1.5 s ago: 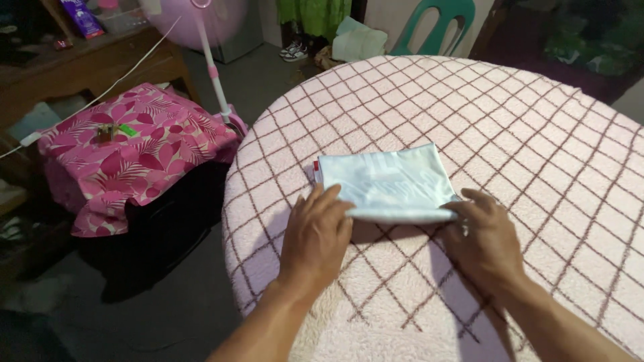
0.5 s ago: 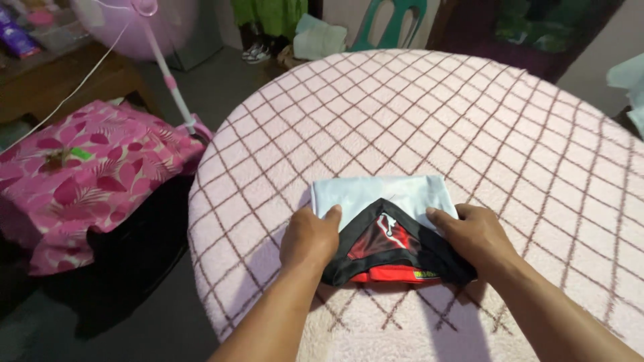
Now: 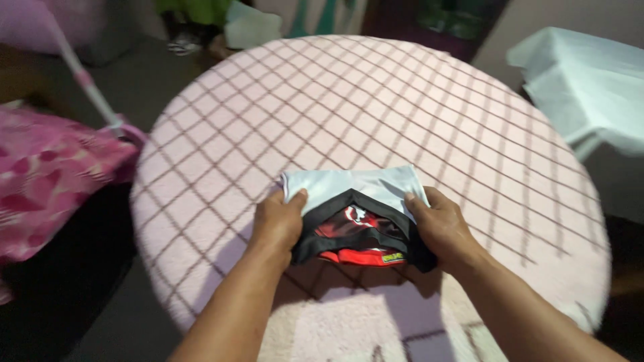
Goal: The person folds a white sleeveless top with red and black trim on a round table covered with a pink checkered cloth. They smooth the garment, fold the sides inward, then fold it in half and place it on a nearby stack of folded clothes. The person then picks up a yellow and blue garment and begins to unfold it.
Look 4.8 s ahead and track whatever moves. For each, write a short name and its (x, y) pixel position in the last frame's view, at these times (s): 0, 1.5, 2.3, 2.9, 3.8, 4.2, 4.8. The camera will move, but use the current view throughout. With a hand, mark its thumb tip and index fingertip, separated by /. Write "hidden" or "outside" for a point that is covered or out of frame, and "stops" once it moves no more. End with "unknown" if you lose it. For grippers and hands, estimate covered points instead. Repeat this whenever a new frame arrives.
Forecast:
white sleeveless top with red and black trim: (357, 216) (569, 196) (562, 141) (599, 129) outside outside outside
left hand: (305, 190)/(303, 195) outside outside outside outside outside outside
right hand: (408, 197)/(405, 204) outside outside outside outside outside outside

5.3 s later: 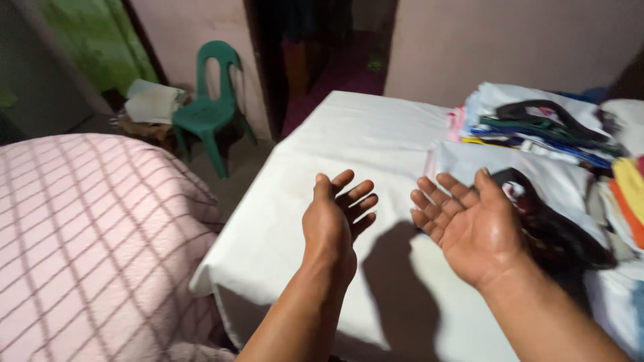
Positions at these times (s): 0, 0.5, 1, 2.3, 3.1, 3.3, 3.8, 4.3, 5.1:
left hand: (319, 180)/(353, 176) (144, 203)/(196, 188) outside/(61, 221) outside outside outside outside outside outside
right hand: (482, 172)/(442, 181) (309, 190)/(275, 194) (163, 209)/(139, 217) outside outside outside unknown

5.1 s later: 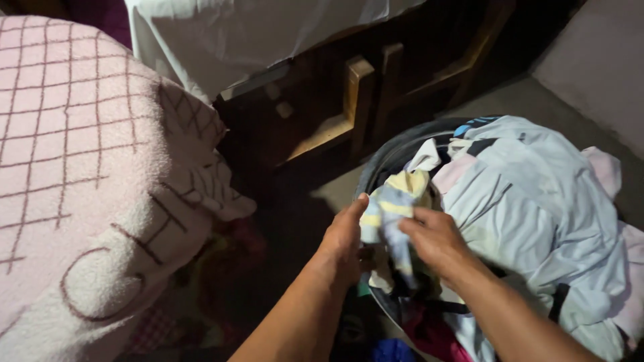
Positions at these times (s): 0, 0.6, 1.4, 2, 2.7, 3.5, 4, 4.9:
yellow and blue jersey with dark trim: (399, 219) (345, 259) outside outside outside outside outside outside
left hand: (360, 202)/(370, 213) (314, 218)/(348, 204) outside outside outside outside outside outside
right hand: (398, 225)/(391, 222) (379, 232)/(358, 226) outside outside outside outside outside outside

